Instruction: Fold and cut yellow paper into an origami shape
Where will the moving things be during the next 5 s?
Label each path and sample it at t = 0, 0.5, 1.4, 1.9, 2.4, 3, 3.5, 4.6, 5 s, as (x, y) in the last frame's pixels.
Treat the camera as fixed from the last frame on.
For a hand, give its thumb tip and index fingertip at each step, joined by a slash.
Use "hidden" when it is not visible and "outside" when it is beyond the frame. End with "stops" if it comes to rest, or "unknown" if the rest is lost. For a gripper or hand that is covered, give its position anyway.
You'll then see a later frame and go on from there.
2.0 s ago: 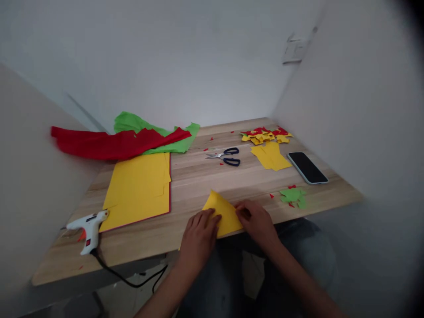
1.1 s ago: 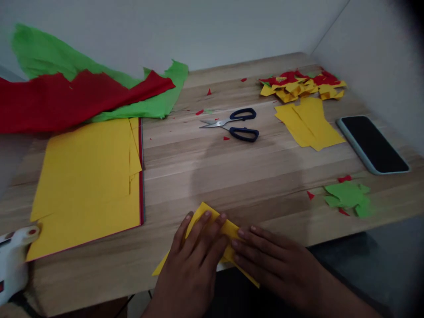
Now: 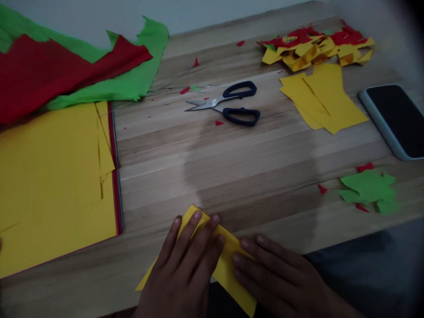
folded yellow paper: (212, 252) (213, 247) (215, 251) (211, 250) (211, 253) (211, 286) hidden hidden hidden
left hand: (213, 262)/(226, 238) (215, 260)/(233, 237) (202, 255)/(217, 226) (197, 255)/(213, 222) (214, 272)/(210, 221) (200, 312)/(215, 290) unknown
right hand: (262, 295)/(232, 276) (258, 291)/(231, 277) (283, 297)/(254, 276) (232, 294)/(224, 251) (241, 284)/(230, 253) (331, 283)/(324, 272) unknown

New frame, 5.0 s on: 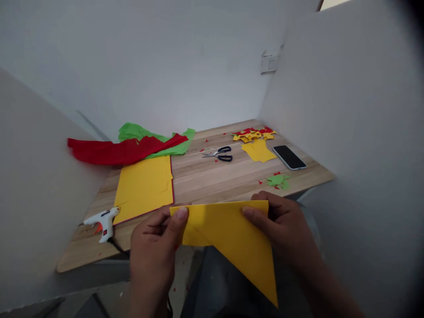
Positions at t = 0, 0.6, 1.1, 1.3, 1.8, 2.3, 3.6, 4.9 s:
folded yellow paper: (232, 231) (214, 196) (220, 195) (223, 194) (220, 193) (220, 193) (224, 194) (226, 194)
left hand: (186, 208)/(185, 217) (198, 200)/(197, 195) (206, 206)/(202, 188) (209, 204)/(205, 187) (210, 203)/(205, 187) (209, 202)/(204, 188) (217, 222)/(216, 206) (215, 224)/(216, 206)
right hand: (242, 208)/(260, 224) (233, 195)/(225, 197) (219, 196)/(220, 189) (212, 193)/(213, 189) (209, 190)/(211, 190) (210, 188)/(213, 191) (212, 191)/(214, 193) (212, 191)/(214, 193)

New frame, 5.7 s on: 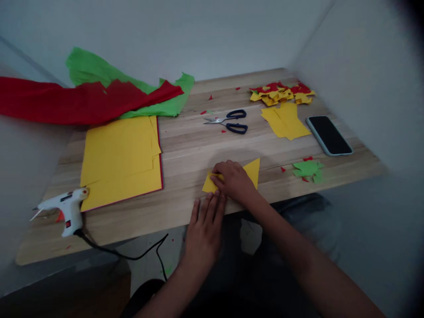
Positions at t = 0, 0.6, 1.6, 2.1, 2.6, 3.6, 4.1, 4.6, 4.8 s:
folded yellow paper: (232, 179) (233, 184) (237, 185) (247, 196) (275, 289) (253, 301) (233, 215) (231, 203) (233, 206)
left hand: (216, 221)/(225, 197) (214, 218)/(236, 198) (201, 214)/(209, 192) (228, 220)/(227, 193) (248, 272)/(239, 268) (175, 260)/(189, 243) (211, 215)/(202, 201) (188, 208)/(197, 207) (196, 211)/(202, 208)
right hand: (213, 176)/(213, 176) (241, 176)/(238, 169) (260, 215)/(252, 203) (259, 213)/(251, 212) (297, 256)/(306, 268) (290, 278)/(300, 278) (249, 204)/(248, 181) (249, 205)/(247, 183) (251, 203)/(250, 186)

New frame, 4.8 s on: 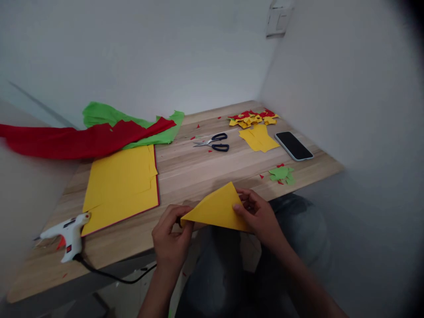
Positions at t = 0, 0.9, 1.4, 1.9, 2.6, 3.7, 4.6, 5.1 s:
folded yellow paper: (219, 209) (216, 210) (210, 218) (203, 202) (205, 197) (195, 198) (241, 269) (242, 275)
left hand: (188, 216)/(193, 213) (203, 206)/(201, 201) (203, 201)/(203, 194) (208, 181)/(220, 171) (215, 186)/(222, 186) (203, 212)/(207, 202) (229, 213)/(221, 223) (227, 213)/(222, 226)
right hand: (234, 205)/(233, 193) (233, 222)/(225, 221) (216, 238)/(212, 231) (209, 216)/(204, 198) (228, 177)/(217, 175) (238, 197)/(232, 192) (242, 221)/(245, 227) (248, 235)/(252, 241)

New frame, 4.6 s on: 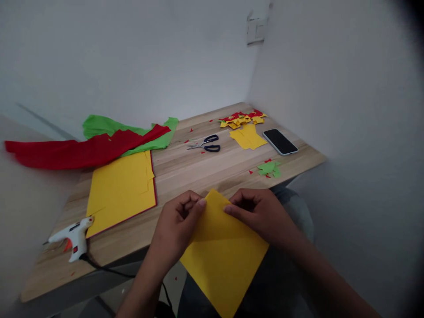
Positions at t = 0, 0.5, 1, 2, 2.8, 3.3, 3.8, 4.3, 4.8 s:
folded yellow paper: (222, 247) (221, 250) (218, 238) (213, 223) (209, 218) (207, 223) (215, 230) (213, 242) (218, 211)
left hand: (211, 202)/(206, 212) (208, 201)/(206, 214) (208, 212)/(209, 207) (189, 217)/(194, 209) (193, 194)/(194, 201) (201, 199)/(198, 204) (203, 207)/(200, 198) (209, 202)/(211, 210) (204, 216)/(201, 223)
right hand: (224, 208)/(228, 214) (228, 219)/(231, 224) (226, 202)/(227, 206) (221, 196)/(222, 196) (225, 205)/(228, 184) (216, 210)/(217, 212) (219, 202)/(213, 199) (210, 219)/(210, 215) (219, 211)/(220, 206)

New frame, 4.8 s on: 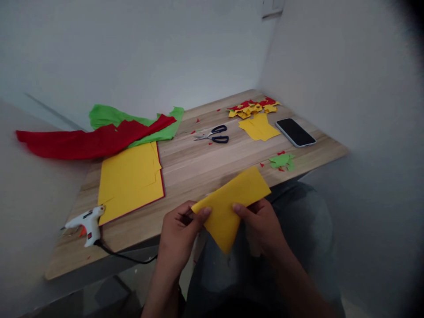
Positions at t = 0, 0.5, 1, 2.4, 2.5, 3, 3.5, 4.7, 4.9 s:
folded yellow paper: (230, 205) (226, 209) (213, 200) (230, 244) (228, 244) (224, 247) (223, 234) (204, 229) (203, 222)
left hand: (215, 210)/(212, 216) (209, 206)/(207, 220) (194, 183)/(195, 200) (217, 226)/(212, 227) (214, 223)/(209, 233) (212, 224)/(205, 242) (219, 221)/(218, 221) (207, 212)/(196, 221) (199, 211)/(194, 216)
right hand: (232, 205)/(232, 199) (229, 213)/(230, 206) (209, 221)/(212, 227) (255, 193)/(259, 204) (256, 194)/(257, 202) (232, 209)/(231, 215) (235, 200)/(233, 205) (218, 204)/(219, 196) (213, 210)/(227, 218)

